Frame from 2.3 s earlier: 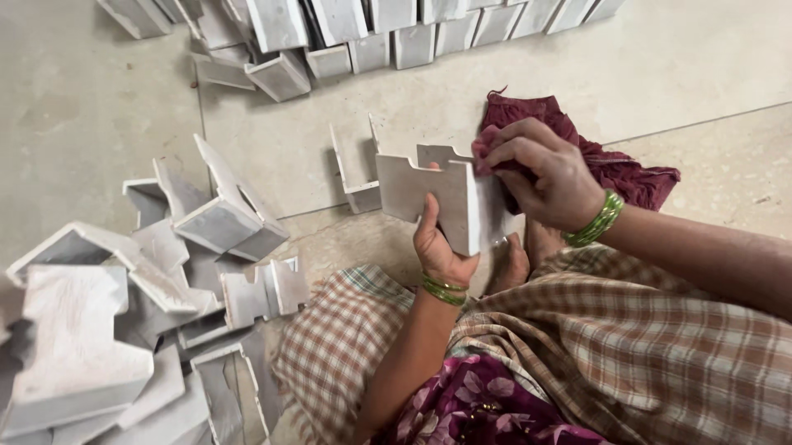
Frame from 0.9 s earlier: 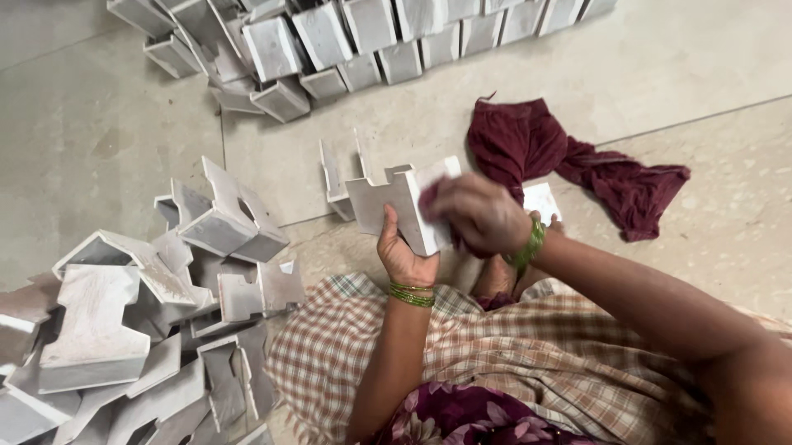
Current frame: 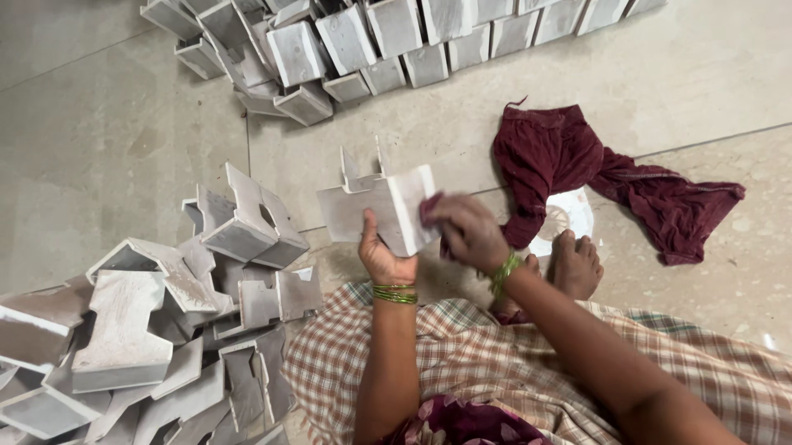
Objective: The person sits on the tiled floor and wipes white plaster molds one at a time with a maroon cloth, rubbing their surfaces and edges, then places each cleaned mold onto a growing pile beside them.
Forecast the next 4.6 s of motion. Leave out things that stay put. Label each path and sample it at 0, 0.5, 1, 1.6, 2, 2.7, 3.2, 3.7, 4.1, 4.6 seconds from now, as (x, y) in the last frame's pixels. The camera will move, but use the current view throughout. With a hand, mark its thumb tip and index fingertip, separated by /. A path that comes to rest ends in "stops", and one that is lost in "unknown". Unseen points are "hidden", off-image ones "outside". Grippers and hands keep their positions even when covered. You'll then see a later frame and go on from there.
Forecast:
white U-shaped plaster mold: (381, 210) (386, 219) (383, 222) (377, 220) (380, 214) (382, 220) (379, 226) (381, 226) (408, 226) (391, 232)
left hand: (367, 213)/(379, 194) (369, 220)/(379, 202) (375, 229)/(381, 210) (393, 234)/(393, 219) (396, 237)/(399, 236) (392, 232)/(379, 203) (373, 228)/(364, 206) (368, 229)/(378, 206) (385, 235)/(404, 215) (404, 225)/(409, 207)
right hand: (438, 217)/(430, 218) (442, 208)/(437, 205) (455, 202)/(449, 199) (454, 214)/(449, 208) (455, 216)/(449, 211) (466, 210)/(465, 203) (460, 222)/(456, 220) (466, 225)/(461, 220) (474, 205)/(470, 199) (462, 219)/(459, 214)

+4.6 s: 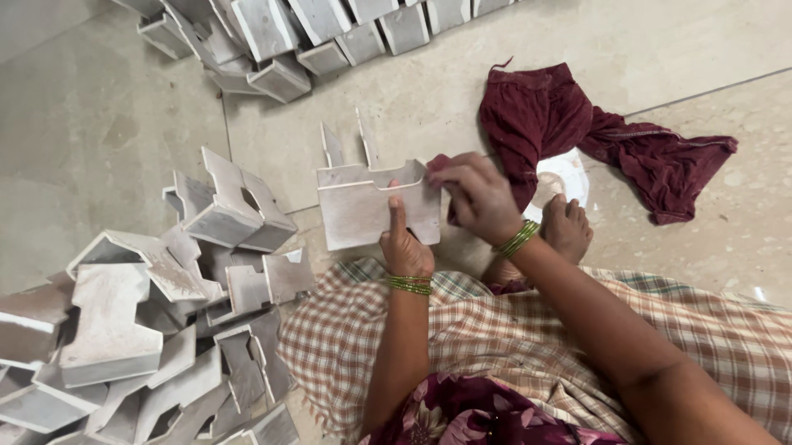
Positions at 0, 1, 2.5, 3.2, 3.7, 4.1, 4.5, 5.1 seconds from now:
white U-shaped plaster mold: (377, 208) (388, 215) outside outside outside outside hidden hidden
white U-shaped plaster mold: (348, 142) (348, 142) (348, 142) (348, 142) (348, 142) (348, 142) (348, 142) (344, 159)
maroon cloth: (548, 124) (544, 132) (530, 140) (562, 119) (551, 123) (520, 121) (538, 134) (518, 124)
left hand: (389, 199)/(394, 180) (420, 226)/(418, 219) (216, 444)/outside outside (194, 423)/outside (315, 218)/(239, 206) (409, 196)/(339, 181) (401, 194)/(341, 181)
right hand: (448, 188)/(443, 184) (500, 163)/(496, 161) (552, 147)/(553, 145) (613, 96)/(608, 92) (590, 66)/(578, 66) (546, 72)/(553, 71) (590, 94)/(599, 93) (452, 140)/(455, 131)

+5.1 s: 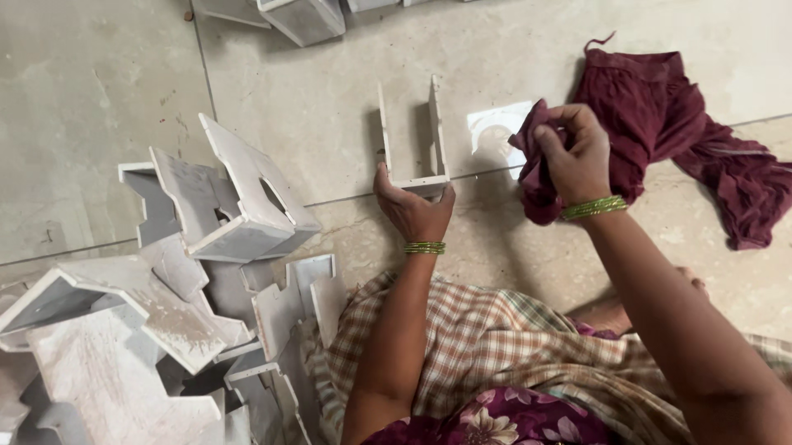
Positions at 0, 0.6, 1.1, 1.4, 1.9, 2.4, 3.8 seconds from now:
white U-shaped plaster mold: (412, 142) (466, 150) (467, 146) (470, 147) (469, 146) (396, 117) (475, 152)
maroon cloth: (643, 124) (633, 117) (630, 120) (632, 124) (632, 125) (632, 127) (719, 141)
left hand: (453, 183)/(381, 162) (466, 201)/(413, 162) (465, 198)/(415, 161) (466, 197)/(416, 160) (467, 197)/(416, 157) (419, 174)/(355, 156) (486, 219)/(415, 148)
right hand: (542, 128)/(549, 117) (491, 174)/(479, 160) (513, 162)/(503, 154) (504, 155)/(495, 144) (506, 159)/(498, 146) (441, 255)/(435, 248) (609, 210)/(627, 199)

